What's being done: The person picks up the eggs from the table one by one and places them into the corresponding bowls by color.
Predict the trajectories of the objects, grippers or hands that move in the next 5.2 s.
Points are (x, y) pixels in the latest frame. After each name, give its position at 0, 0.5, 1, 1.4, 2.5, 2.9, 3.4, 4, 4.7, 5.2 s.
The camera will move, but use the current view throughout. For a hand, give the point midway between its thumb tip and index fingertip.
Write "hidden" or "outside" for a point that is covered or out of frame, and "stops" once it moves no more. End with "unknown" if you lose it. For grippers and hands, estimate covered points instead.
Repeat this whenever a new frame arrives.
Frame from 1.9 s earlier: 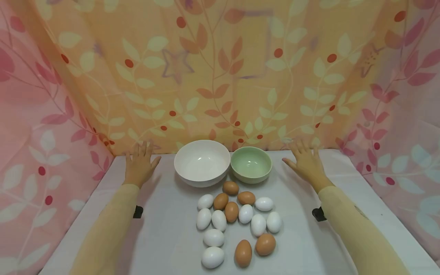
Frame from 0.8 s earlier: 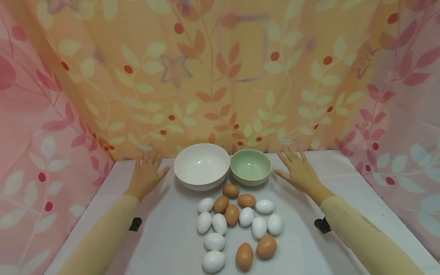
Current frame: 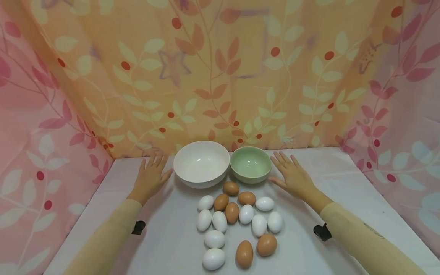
left hand: (167, 164) (170, 165) (171, 165) (172, 167) (173, 167) (172, 167) (175, 167) stops

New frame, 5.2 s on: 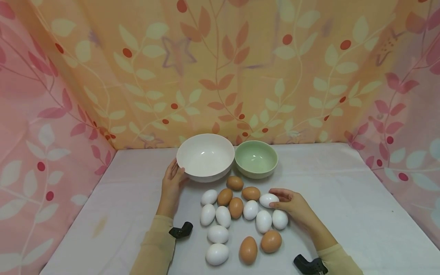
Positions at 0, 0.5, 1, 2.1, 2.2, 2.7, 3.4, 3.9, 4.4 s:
white egg: (269, 200) (269, 201) (269, 201) (271, 199) (271, 199) (272, 198) (270, 183) (265, 172) (261, 165)
right hand: (269, 198) (269, 199) (269, 199) (271, 197) (271, 197) (273, 194) (271, 181) (266, 169) (261, 162)

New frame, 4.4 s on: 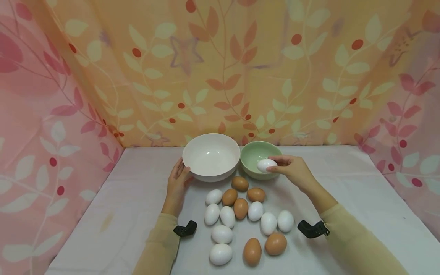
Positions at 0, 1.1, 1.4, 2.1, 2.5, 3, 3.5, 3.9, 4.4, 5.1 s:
white egg: (267, 166) (263, 155) (262, 156) (259, 156) (258, 158) (257, 159) (255, 161) (254, 161) (261, 162) (261, 162)
right hand: (267, 163) (263, 153) (260, 155) (256, 155) (254, 156) (253, 159) (253, 160) (253, 161) (255, 158) (274, 173)

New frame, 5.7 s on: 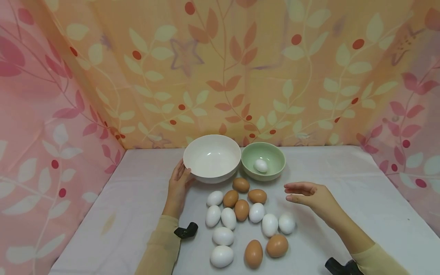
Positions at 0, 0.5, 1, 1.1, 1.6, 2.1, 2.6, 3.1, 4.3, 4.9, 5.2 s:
white egg: (287, 223) (287, 223) (287, 223) (287, 223) (287, 222) (286, 222) (286, 222) (286, 218) (276, 190) (270, 168) (265, 162)
right hand: (286, 192) (288, 205) (288, 214) (288, 217) (286, 221) (284, 222) (284, 221) (285, 217) (274, 189) (268, 165) (264, 160)

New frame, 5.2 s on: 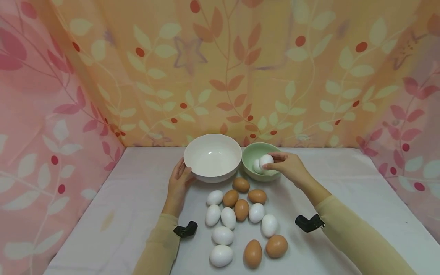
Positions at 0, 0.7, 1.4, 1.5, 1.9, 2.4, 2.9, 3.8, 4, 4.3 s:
white egg: (266, 162) (262, 153) (258, 152) (258, 153) (258, 156) (257, 159) (255, 160) stops
right hand: (265, 160) (260, 150) (255, 150) (256, 150) (257, 154) (255, 160) (256, 156) (274, 178) (275, 187) (277, 195)

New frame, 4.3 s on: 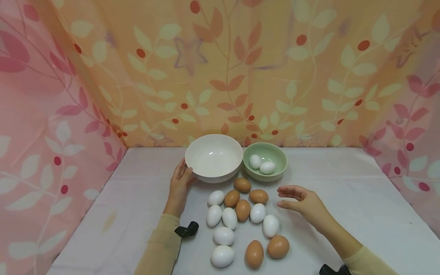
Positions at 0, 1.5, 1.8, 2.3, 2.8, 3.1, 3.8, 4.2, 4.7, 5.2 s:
white egg: (271, 225) (271, 225) (271, 225) (271, 226) (270, 226) (270, 226) (270, 226) (271, 223) (271, 205) (271, 185)
right hand: (278, 196) (274, 221) (273, 222) (270, 224) (268, 225) (268, 225) (267, 226) (268, 222) (268, 204) (268, 183)

